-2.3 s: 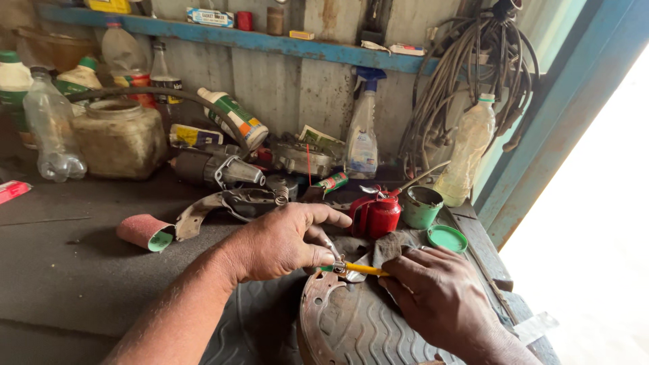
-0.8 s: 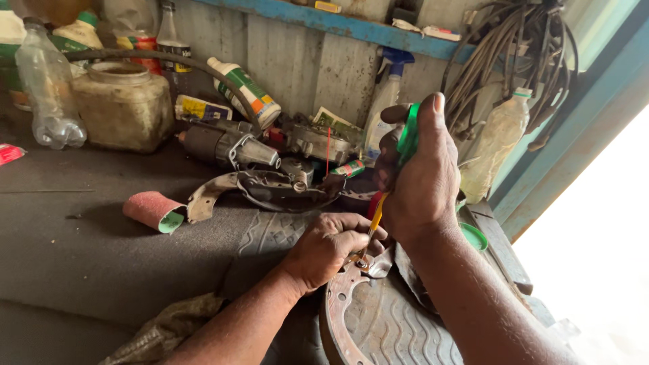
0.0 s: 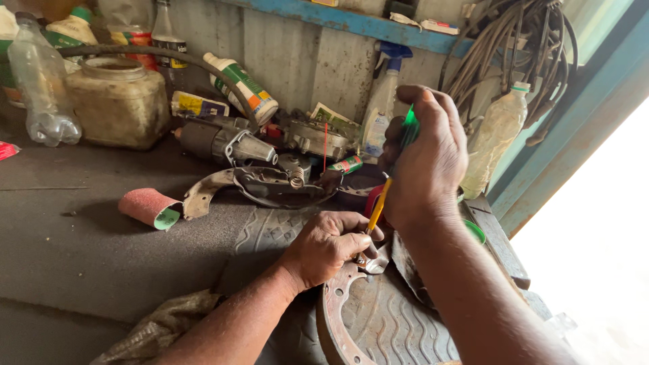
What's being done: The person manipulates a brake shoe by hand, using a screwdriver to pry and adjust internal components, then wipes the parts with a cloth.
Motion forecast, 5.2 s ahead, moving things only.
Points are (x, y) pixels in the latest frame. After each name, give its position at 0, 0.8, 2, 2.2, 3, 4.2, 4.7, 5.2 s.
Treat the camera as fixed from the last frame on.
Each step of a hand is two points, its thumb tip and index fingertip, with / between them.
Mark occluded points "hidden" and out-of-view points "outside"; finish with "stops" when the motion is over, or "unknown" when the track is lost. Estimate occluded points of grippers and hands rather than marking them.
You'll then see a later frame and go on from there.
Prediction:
green and yellow screwdriver: (390, 180) (373, 176) (387, 177) (390, 179) (408, 181) (398, 180) (440, 185) (407, 190)
right hand: (427, 97)/(400, 96) (382, 81)/(374, 119) (408, 87)/(393, 98) (421, 96)/(404, 106) (459, 101)/(434, 124) (434, 114)/(415, 128) (515, 102)/(477, 115) (458, 108)/(420, 129)

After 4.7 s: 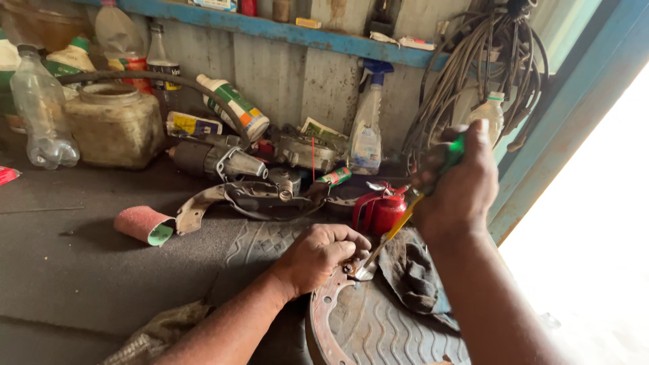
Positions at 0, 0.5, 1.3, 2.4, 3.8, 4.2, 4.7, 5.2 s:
rusty curved brake shoe: (318, 314) (321, 316) (323, 321) (321, 322) (311, 324) (309, 320) (306, 327) (303, 330)
green and yellow screwdriver: (419, 198) (382, 205) (335, 209) (314, 232) (348, 204) (380, 215) (469, 301) (471, 298)
left hand: (351, 246)/(367, 248) (355, 260)/(370, 262) (344, 265)/(353, 269) (336, 230)/(339, 236) (346, 241)/(346, 250) (346, 246)/(347, 246) (336, 273)/(348, 270) (342, 280)/(345, 275)
right hand: (483, 118)/(449, 130) (424, 127)/(392, 147) (336, 147)/(321, 171) (270, 129)/(267, 136) (357, 124)/(343, 143) (388, 130)/(372, 156) (396, 275)/(418, 271) (397, 275)/(414, 266)

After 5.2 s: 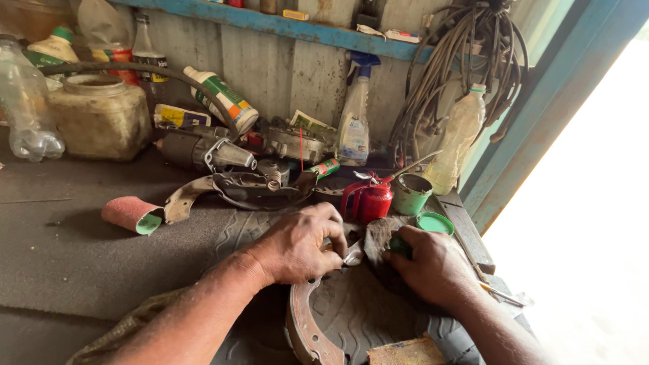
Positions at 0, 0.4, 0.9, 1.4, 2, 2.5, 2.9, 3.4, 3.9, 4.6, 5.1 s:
rusty curved brake shoe: (300, 309) (302, 315) (300, 307) (295, 307) (266, 289) (262, 295) (260, 298) (273, 291) (283, 276) (294, 276) (275, 287)
green and yellow screwdriver: (456, 274) (421, 260) (408, 306) (434, 316) stops
flat metal brake lever: (353, 254) (353, 254) (353, 254) (359, 251) (354, 260) (355, 265) (353, 267) (356, 262) (356, 252) (359, 251) (362, 265)
left hand: (336, 261)/(339, 257) (345, 279)/(348, 278) (333, 277)/(316, 233) (330, 264)/(331, 238) (327, 248)/(340, 239) (337, 256)/(348, 246) (337, 261)/(349, 252) (333, 250)/(343, 242) (329, 235)/(333, 230) (332, 235)/(340, 228) (334, 250)/(345, 243)
right hand: (388, 256)/(403, 248) (407, 272)/(399, 243) (384, 325)/(388, 291) (364, 271)/(355, 228) (358, 277)/(348, 243) (361, 267)/(357, 263) (367, 277)/(365, 264) (367, 266)/(365, 239) (364, 269)/(360, 243) (366, 262)/(362, 241) (376, 281)/(364, 256)

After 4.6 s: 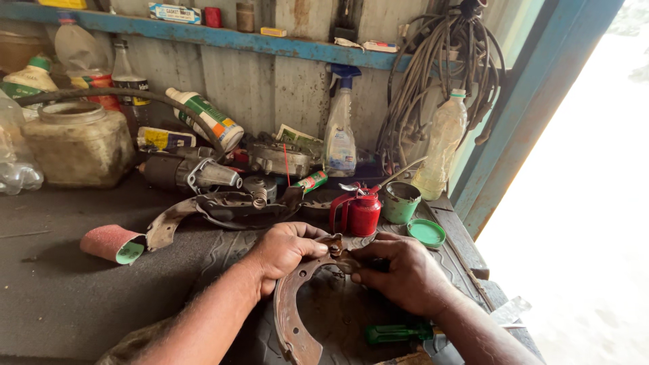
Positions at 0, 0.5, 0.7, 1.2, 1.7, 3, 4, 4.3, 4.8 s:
rusty curved brake shoe: (285, 296) (265, 308) (269, 305) (287, 304) (290, 300) (293, 305) (294, 304) (296, 298) (295, 305)
green and yellow screwdriver: (426, 332) (426, 332) (426, 332) (426, 332) (448, 273) (413, 315) stops
flat metal brake lever: (350, 265) (353, 279) (354, 275) (356, 264) stops
left hand: (322, 250)/(330, 243) (325, 266)/(336, 257) (325, 263)/(337, 254) (326, 259)/(331, 248) (323, 254)/(330, 243) (324, 254)/(334, 242) (328, 250)/(334, 242) (331, 251)/(334, 242) (336, 255)/(329, 242)
right hand: (356, 277)/(352, 255) (368, 295)/(355, 270) (366, 292)/(357, 266) (388, 299)/(377, 286) (443, 291)/(437, 249) (422, 328)/(412, 299) (412, 325)/(409, 296) (414, 326)/(411, 301) (411, 328)/(407, 303)

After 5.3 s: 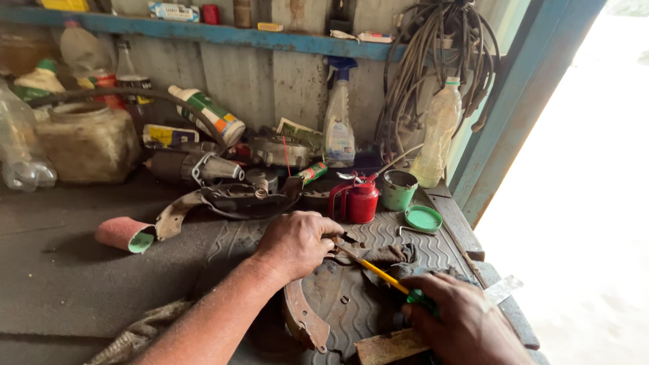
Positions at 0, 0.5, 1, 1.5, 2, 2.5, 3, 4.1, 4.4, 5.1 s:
rusty curved brake shoe: (295, 296) (288, 295) (286, 297) (290, 315) (287, 298) (285, 300) (258, 294) (249, 275) (254, 272) (280, 269)
green and yellow screwdriver: (408, 292) (416, 256) (425, 259) (425, 256) (422, 267) (399, 292) stops
dark dirty cloth: (398, 266) (398, 266) (398, 266) (398, 266) (398, 266) hidden hidden (433, 235) (424, 203) (405, 194)
flat metal brake lever: (355, 253) (355, 253) (355, 253) (355, 253) (355, 253) (348, 256) (351, 267) (378, 241) (407, 226) (407, 226)
left hand: (332, 245)/(340, 233) (331, 247)/(336, 245) (327, 237)/(330, 241) (333, 300)/(333, 292) (325, 271)/(308, 247) (328, 259)/(319, 240) (320, 253)/(326, 248) (286, 220)/(289, 229) (283, 216)/(289, 225) (299, 213)/(306, 223)
right hand: (406, 303)/(403, 280) (406, 263)/(409, 259) (408, 268)/(413, 263) (410, 258)/(417, 253) (410, 277)/(414, 268) (372, 272)/(359, 243) (370, 277)/(356, 256) (452, 208)/(446, 216) (461, 168)/(451, 174) (451, 165)/(442, 168)

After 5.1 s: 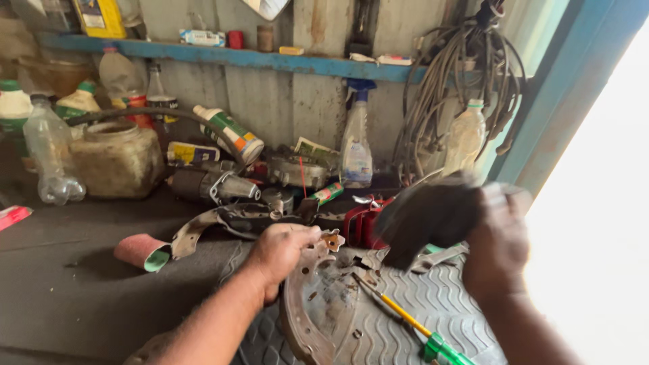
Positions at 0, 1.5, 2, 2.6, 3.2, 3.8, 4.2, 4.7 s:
rusty curved brake shoe: (294, 289) (305, 299) (298, 300) (321, 270) (324, 293) (326, 302) (305, 268) (276, 299)
dark dirty cloth: (431, 218) (341, 255) (384, 260) (368, 243) (343, 246) (340, 255) (325, 286) (457, 231)
left hand: (315, 231)/(322, 241) (330, 230)/(338, 238) (331, 226)/(346, 235) (325, 240)/(347, 241) (332, 243)/(345, 242) (329, 247)/(340, 244) (297, 234)/(304, 226) (298, 235)/(296, 237)
right hand: (481, 186)/(471, 189) (354, 276)/(333, 258) (402, 248)/(386, 237) (377, 232)/(367, 216) (346, 269)/(334, 229) (339, 256)/(335, 219) (330, 284)/(318, 272) (461, 212)/(437, 219)

